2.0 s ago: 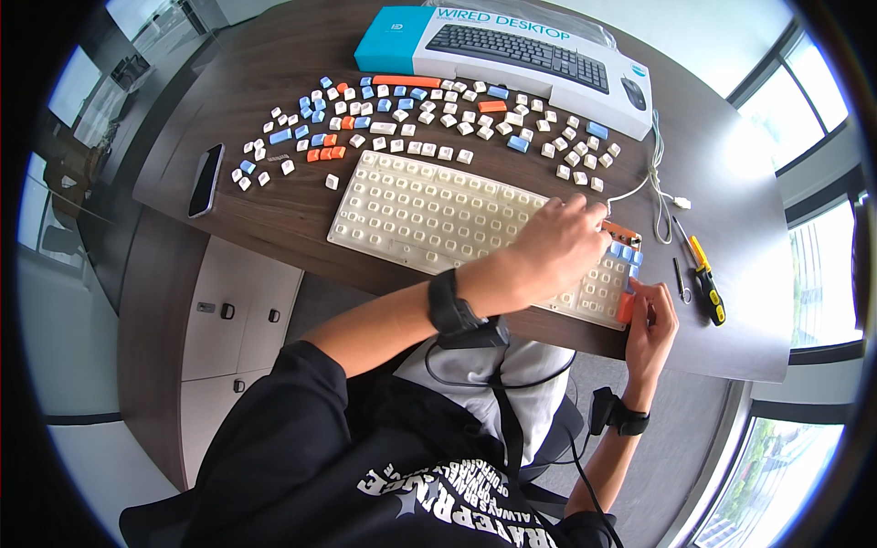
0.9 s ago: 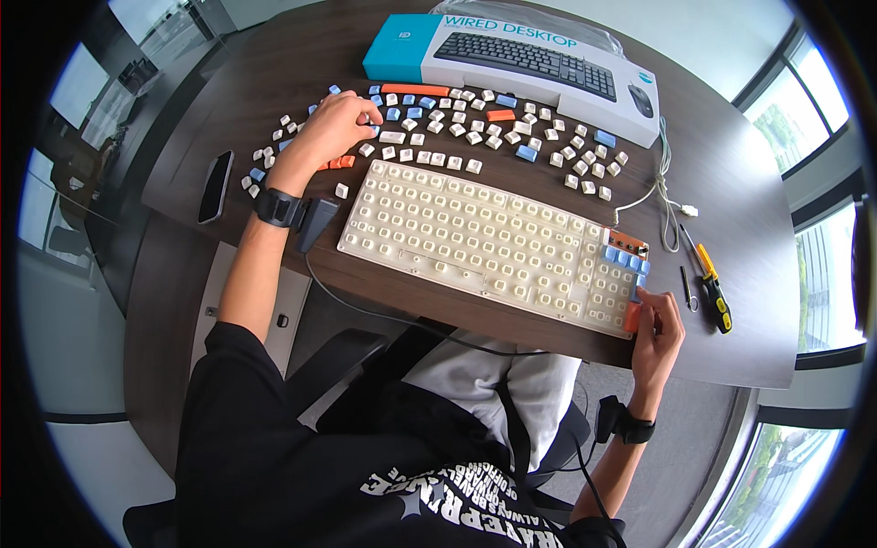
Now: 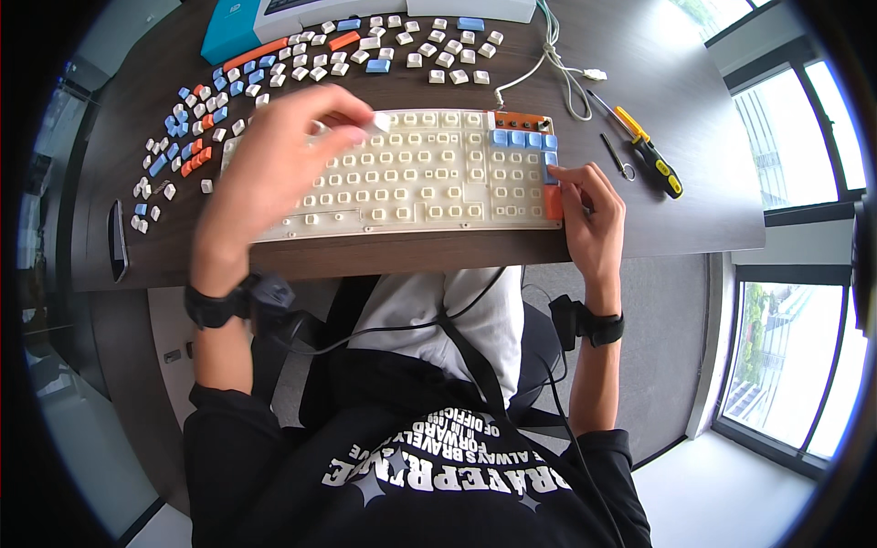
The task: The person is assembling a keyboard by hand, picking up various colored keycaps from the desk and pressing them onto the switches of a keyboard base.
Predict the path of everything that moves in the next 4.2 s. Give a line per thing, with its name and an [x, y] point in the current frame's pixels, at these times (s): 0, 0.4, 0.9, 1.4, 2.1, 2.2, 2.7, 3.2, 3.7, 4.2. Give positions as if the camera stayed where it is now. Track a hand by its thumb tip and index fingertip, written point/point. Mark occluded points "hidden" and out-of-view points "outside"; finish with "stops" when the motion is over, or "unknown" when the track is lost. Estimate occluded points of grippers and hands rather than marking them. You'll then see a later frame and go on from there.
wide white keycap: [378, 123] [512, 206] [523, 213] stops
left hand: [355, 131]/[356, 116] [505, 215]/[507, 201] [511, 221]/[520, 206] [506, 216]/[516, 199] [506, 212]/[516, 195] [506, 211]/[518, 196] [502, 217]/[506, 212] [505, 217]/[508, 214] [486, 221]/[495, 196] [315, 101]/[295, 99]

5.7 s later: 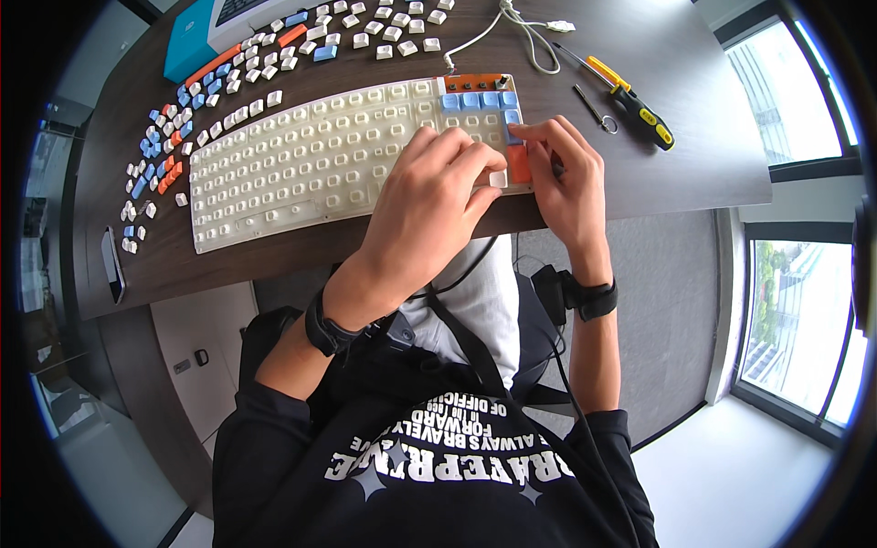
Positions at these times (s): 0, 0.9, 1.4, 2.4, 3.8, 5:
left hand: [489, 186]/[493, 169] [494, 186]/[495, 172] [491, 186]/[494, 175] [486, 204]/[500, 182] [501, 239]/[512, 183] [494, 238]/[502, 191]
right hand: [537, 143]/[518, 133] [535, 144]/[517, 134] [535, 145]/[517, 134] [540, 148]/[522, 135] [556, 146]/[538, 137] [548, 144]/[535, 130]

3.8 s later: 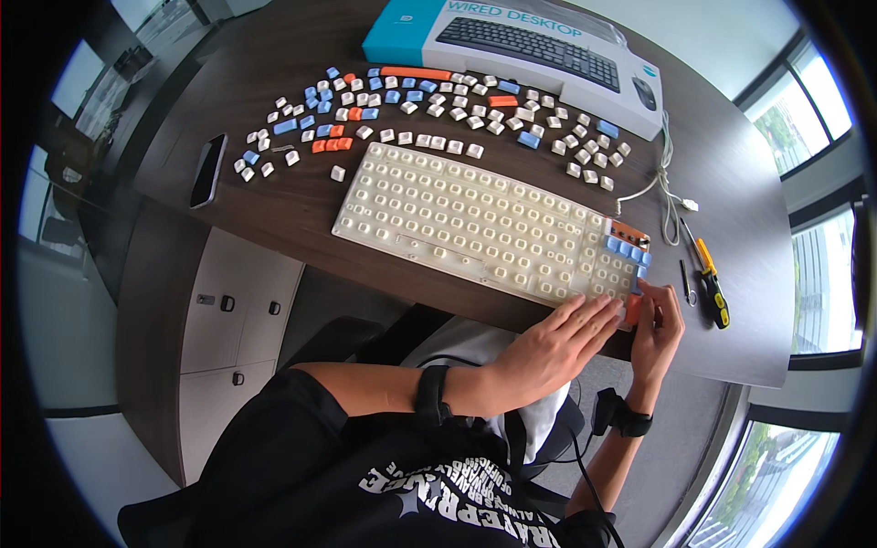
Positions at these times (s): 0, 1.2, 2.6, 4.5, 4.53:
left hand: [584, 353]/[612, 315] [580, 350]/[601, 318] [305, 167]/[304, 139] [322, 177]/[328, 156] [321, 178]/[328, 157]

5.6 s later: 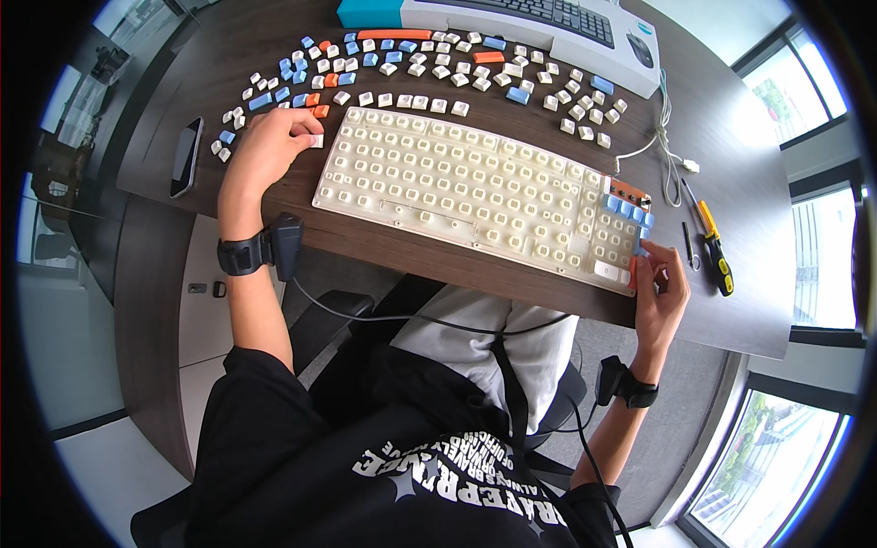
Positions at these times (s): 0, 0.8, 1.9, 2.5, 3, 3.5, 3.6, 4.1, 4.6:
small white keycap: [603, 140] [603, 140] [596, 242] [597, 246] [599, 246] [600, 246] [600, 246] [597, 246] hidden
left hand: [311, 139]/[312, 130] [533, 134]/[537, 118] [588, 244]/[581, 229] [588, 244]/[585, 233] [578, 249]/[588, 245] [593, 248]/[588, 237] [592, 248]/[588, 236] [588, 248]/[586, 237] [556, 237]/[558, 227]
right hand: [643, 259]/[642, 247] [637, 262]/[640, 246] [636, 253]/[638, 241] [633, 256]/[635, 244] [633, 255]/[635, 244] [634, 255]/[636, 242] [633, 255]/[636, 242] [633, 254]/[636, 242] [610, 254]/[620, 244]

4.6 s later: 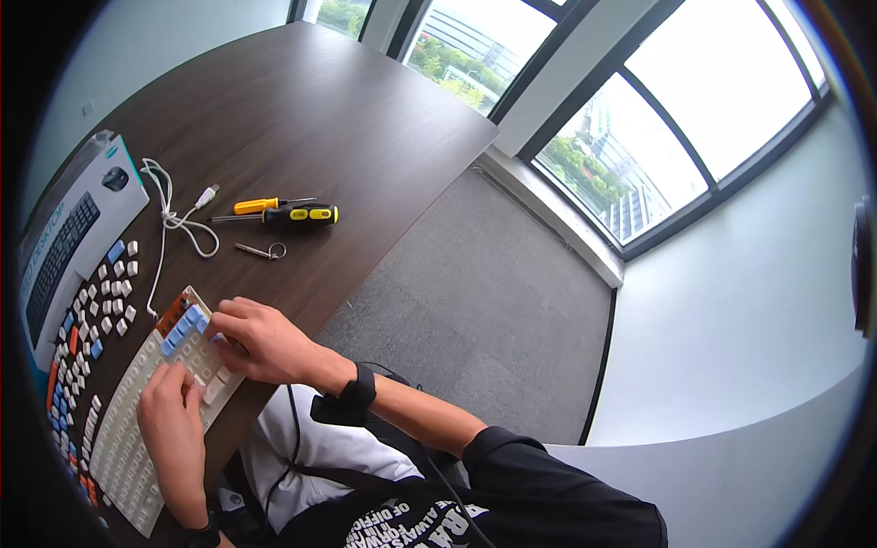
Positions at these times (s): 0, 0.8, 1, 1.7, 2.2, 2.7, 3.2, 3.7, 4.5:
left hand: [195, 389]/[185, 386] [197, 377]/[185, 375] [198, 377]/[185, 375] [202, 378]/[196, 374] [207, 390]/[202, 371] [214, 401]/[207, 368] [206, 414]/[202, 372] [209, 421]/[208, 375] [199, 425]/[206, 376]
right hand: [227, 346]/[220, 333] [229, 334]/[223, 323] [228, 334]/[222, 322] [229, 335]/[223, 323] [229, 336]/[223, 324] [234, 332]/[228, 321] [227, 332]/[224, 322] [231, 332]/[227, 321] [240, 319]/[230, 313]

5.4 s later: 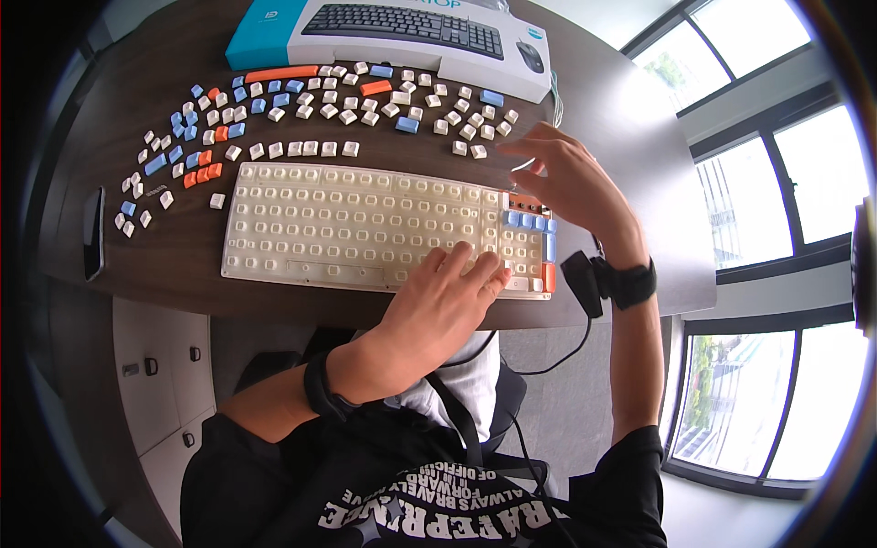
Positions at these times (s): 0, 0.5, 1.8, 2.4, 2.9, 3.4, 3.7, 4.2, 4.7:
small white keycap: [478, 151] [480, 152] [526, 272] [530, 272] [523, 274] [522, 274] [517, 276] hidden hidden
right hand: [518, 174]/[503, 152] [487, 159]/[481, 150] [523, 274]/[531, 263] [527, 272]/[536, 264] [525, 271]/[533, 261] [525, 278]/[524, 266] [522, 281]/[518, 268] [529, 266]/[520, 246] [470, 159]/[464, 144]

